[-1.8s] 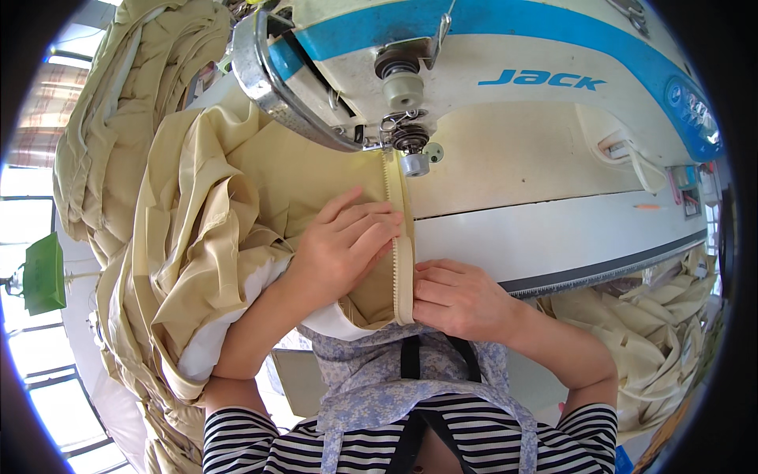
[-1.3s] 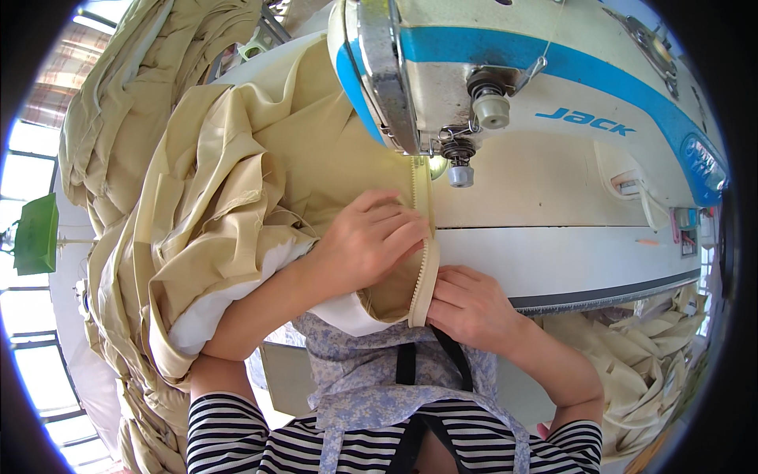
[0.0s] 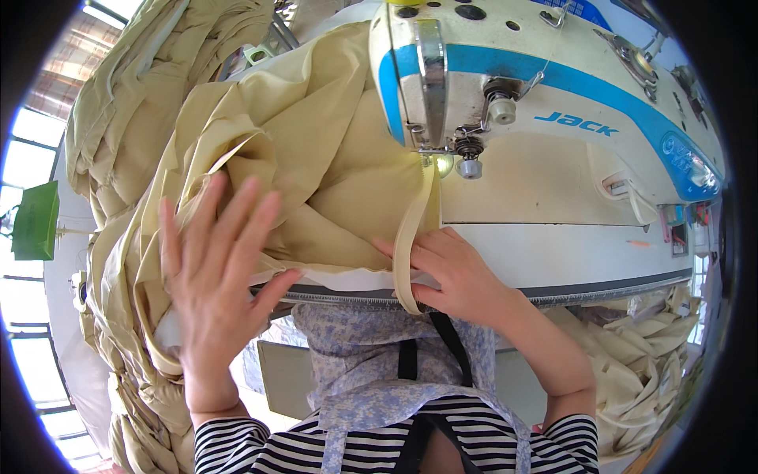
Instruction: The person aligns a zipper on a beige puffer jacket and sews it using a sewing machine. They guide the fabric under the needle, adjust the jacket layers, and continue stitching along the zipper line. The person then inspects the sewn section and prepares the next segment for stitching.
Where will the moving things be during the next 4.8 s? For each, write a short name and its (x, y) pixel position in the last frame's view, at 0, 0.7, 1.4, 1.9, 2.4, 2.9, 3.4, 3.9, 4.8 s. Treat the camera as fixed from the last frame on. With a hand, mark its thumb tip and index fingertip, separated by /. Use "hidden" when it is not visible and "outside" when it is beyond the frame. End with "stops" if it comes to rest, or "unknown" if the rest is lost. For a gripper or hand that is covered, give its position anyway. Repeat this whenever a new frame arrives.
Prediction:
beige puffer jacket with white padding: (290, 184) (272, 247) (265, 244) (269, 216) (270, 216) (279, 212) (277, 203) (280, 199) (281, 182)
beige zipper: (406, 235) (419, 295) (425, 280) (420, 289) (419, 295) (419, 263) (430, 269) (433, 262) (425, 247)
left hand: (274, 269)/(259, 200) (190, 362)/(197, 359) (328, 100)/(338, 5) (363, 255)/(388, 227) (400, 265)/(428, 244) (401, 247)/(423, 235) (416, 267)/(427, 257) (416, 269)/(426, 255) (405, 248)/(427, 225)
right hand: (403, 296)/(381, 253) (388, 374)/(386, 371) (391, 374)/(396, 367) (374, 374)/(381, 362) (389, 380)/(381, 369) (419, 327)/(411, 319) (417, 346)/(401, 333) (417, 345)/(413, 337) (421, 321)/(414, 313)

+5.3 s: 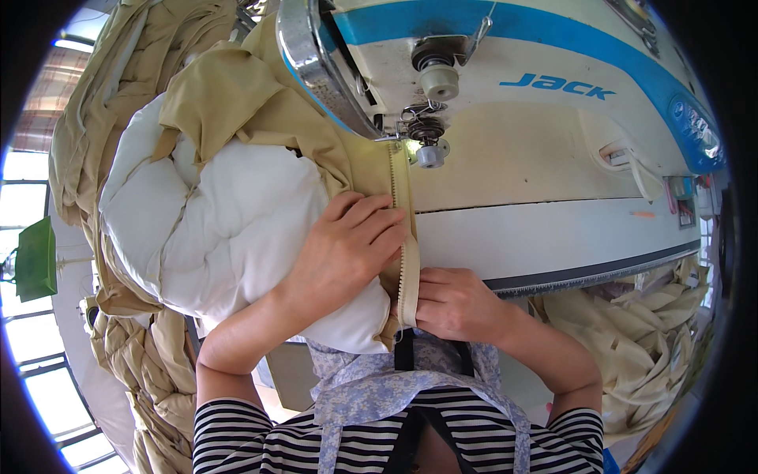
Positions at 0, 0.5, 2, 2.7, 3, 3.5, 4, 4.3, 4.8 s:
beige puffer jacket with white padding: (249, 190) (239, 168) (254, 237) (256, 210) (253, 207) (251, 192) (255, 197) (252, 199) (249, 175)
beige zipper: (407, 239) (413, 224) (396, 280) (404, 249) (408, 248) (404, 233) (406, 241) (414, 240) (421, 215)
left hand: (388, 252)/(399, 230) (392, 199)/(397, 184) (374, 251)/(398, 216) (383, 247)/(403, 230) (390, 240)/(407, 226) (383, 212)/(401, 193) (384, 257)/(403, 233) (386, 253)/(401, 229) (391, 211)/(400, 191)
right hand: (410, 316)/(406, 307) (409, 265)/(406, 253) (418, 340)/(402, 327) (420, 313)/(402, 292) (421, 315)/(407, 295) (424, 288)/(410, 266) (422, 313)/(413, 300) (423, 314)/(412, 301) (425, 285)/(413, 272)

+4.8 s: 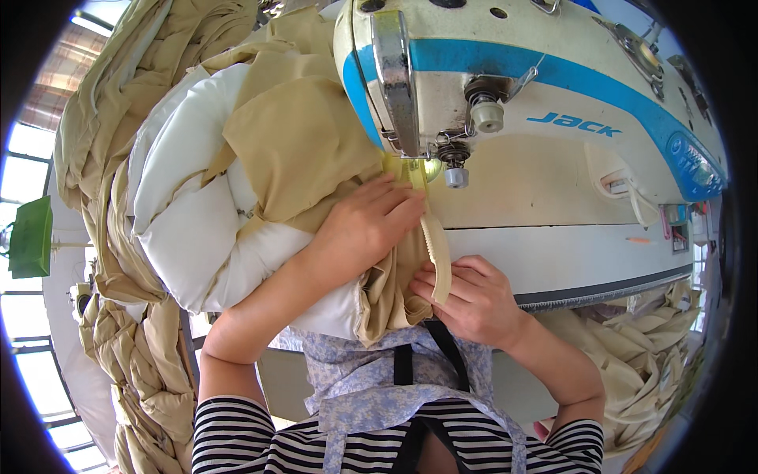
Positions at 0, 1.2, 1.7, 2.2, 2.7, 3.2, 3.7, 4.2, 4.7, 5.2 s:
beige puffer jacket with white padding: (267, 178) (270, 173) (266, 193) (274, 200) (265, 189) (267, 181) (269, 184) (264, 174) (266, 178) (267, 181)
beige zipper: (432, 231) (426, 216) (425, 217) (424, 220) (420, 211) (409, 196) (416, 202) (418, 194) (423, 204) (424, 200)
left hand: (403, 225)/(414, 207) (398, 213)/(412, 200) (396, 341)/(365, 333) (379, 265)/(415, 233) (388, 259)/(410, 237) (389, 222)/(398, 205) (397, 242)/(412, 225) (403, 221)/(419, 197) (396, 264)/(410, 237) (397, 253)/(411, 225)
right hand: (430, 299)/(421, 285) (428, 291)/(424, 286) (411, 317)/(411, 306) (426, 319)/(419, 311) (417, 303)/(410, 297) (424, 285)/(412, 265) (429, 294)/(415, 274) (435, 269)/(425, 253) (445, 255)/(441, 229) (433, 243)/(437, 234)

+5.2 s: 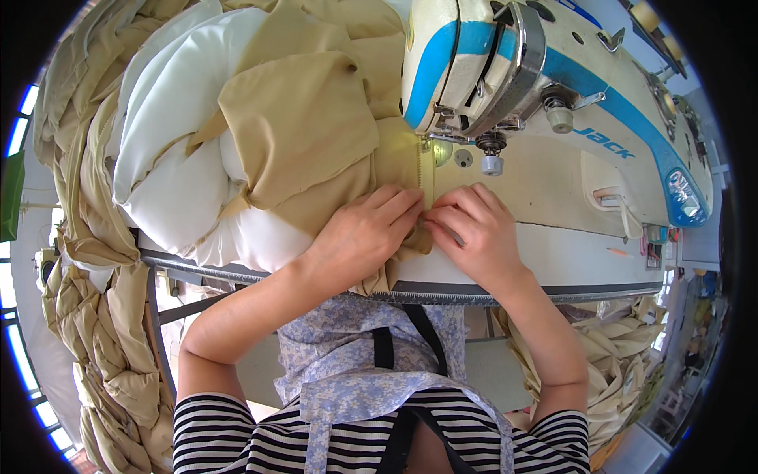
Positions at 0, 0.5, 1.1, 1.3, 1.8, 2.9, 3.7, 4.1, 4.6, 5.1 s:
beige puffer jacket with white padding: (267, 142) (264, 139) (264, 137) (265, 137) (269, 137) (269, 130) (272, 106) (270, 98) (270, 97) (255, 117)
beige zipper: (428, 184) (426, 181) (427, 176) (426, 177) (426, 175) (425, 170) (422, 151) (422, 152) (411, 154) (399, 156)
left hand: (396, 233)/(414, 207) (390, 236)/(414, 206) (394, 236)/(421, 209) (394, 236)/(419, 210) (391, 236)/(421, 209) (393, 229)/(420, 200) (392, 174)/(415, 155) (394, 174)/(415, 156) (387, 167)/(416, 157) (357, 222)/(373, 198)
right hand: (431, 227)/(437, 218) (433, 209)/(444, 209) (437, 207)/(444, 195) (437, 212)/(445, 207) (433, 198)/(445, 196) (448, 211)/(440, 199) (449, 167)/(440, 153) (454, 166)/(441, 154) (491, 198)/(485, 189) (609, 222)/(626, 214)

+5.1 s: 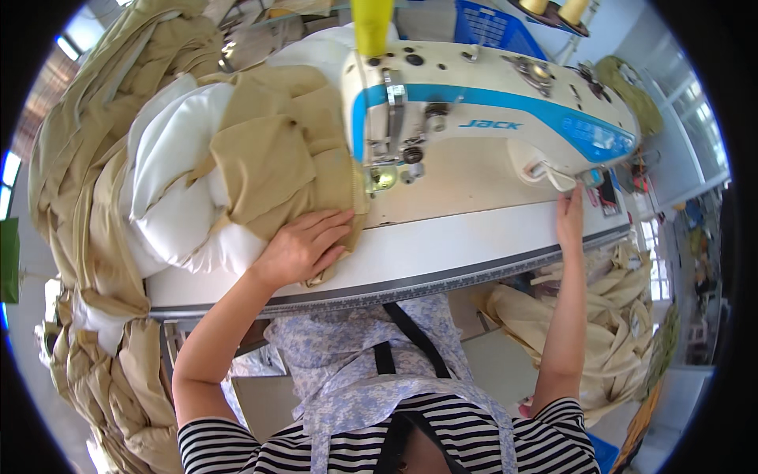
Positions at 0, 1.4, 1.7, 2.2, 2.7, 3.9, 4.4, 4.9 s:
beige puffer jacket with white padding: (243, 178) (171, 210) (114, 275) (217, 260) (184, 281) (119, 288) (106, 285) (240, 259)
left hand: (337, 249)/(346, 227) (81, 301)/(70, 281) unknown
right hand: (559, 194)/(573, 181) (278, 189)/(263, 163) (263, 327)/(245, 318) (298, 152)/(313, 124) (275, 160)/(275, 150) (263, 277)/(265, 246) (206, 375)/(238, 368) (408, 342)/(419, 340)

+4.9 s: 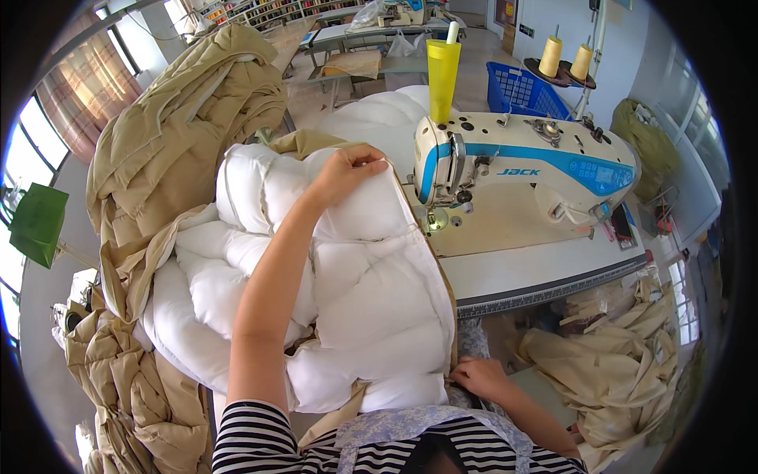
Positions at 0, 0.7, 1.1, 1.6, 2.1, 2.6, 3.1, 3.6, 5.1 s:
beige puffer jacket with white padding: (308, 278) (316, 284) (321, 280) (320, 279) (322, 266) (317, 272) (327, 267) (338, 267) (344, 258)
left hand: (379, 162)/(378, 160) (422, 256)/(418, 252) (419, 256)/(419, 250) (426, 260)/(435, 243) (426, 243)/(434, 227) (425, 242)/(432, 228) (423, 295)/(413, 287) (421, 296)/(412, 290) (429, 275)/(435, 263)
right hand: (447, 371)/(456, 370) (437, 320)/(449, 322) (432, 252)/(436, 251) (436, 232)/(442, 234) (437, 219)/(444, 224) (440, 222)/(451, 234) (421, 360)/(419, 370) (440, 281)/(438, 255) (441, 304)/(433, 287)

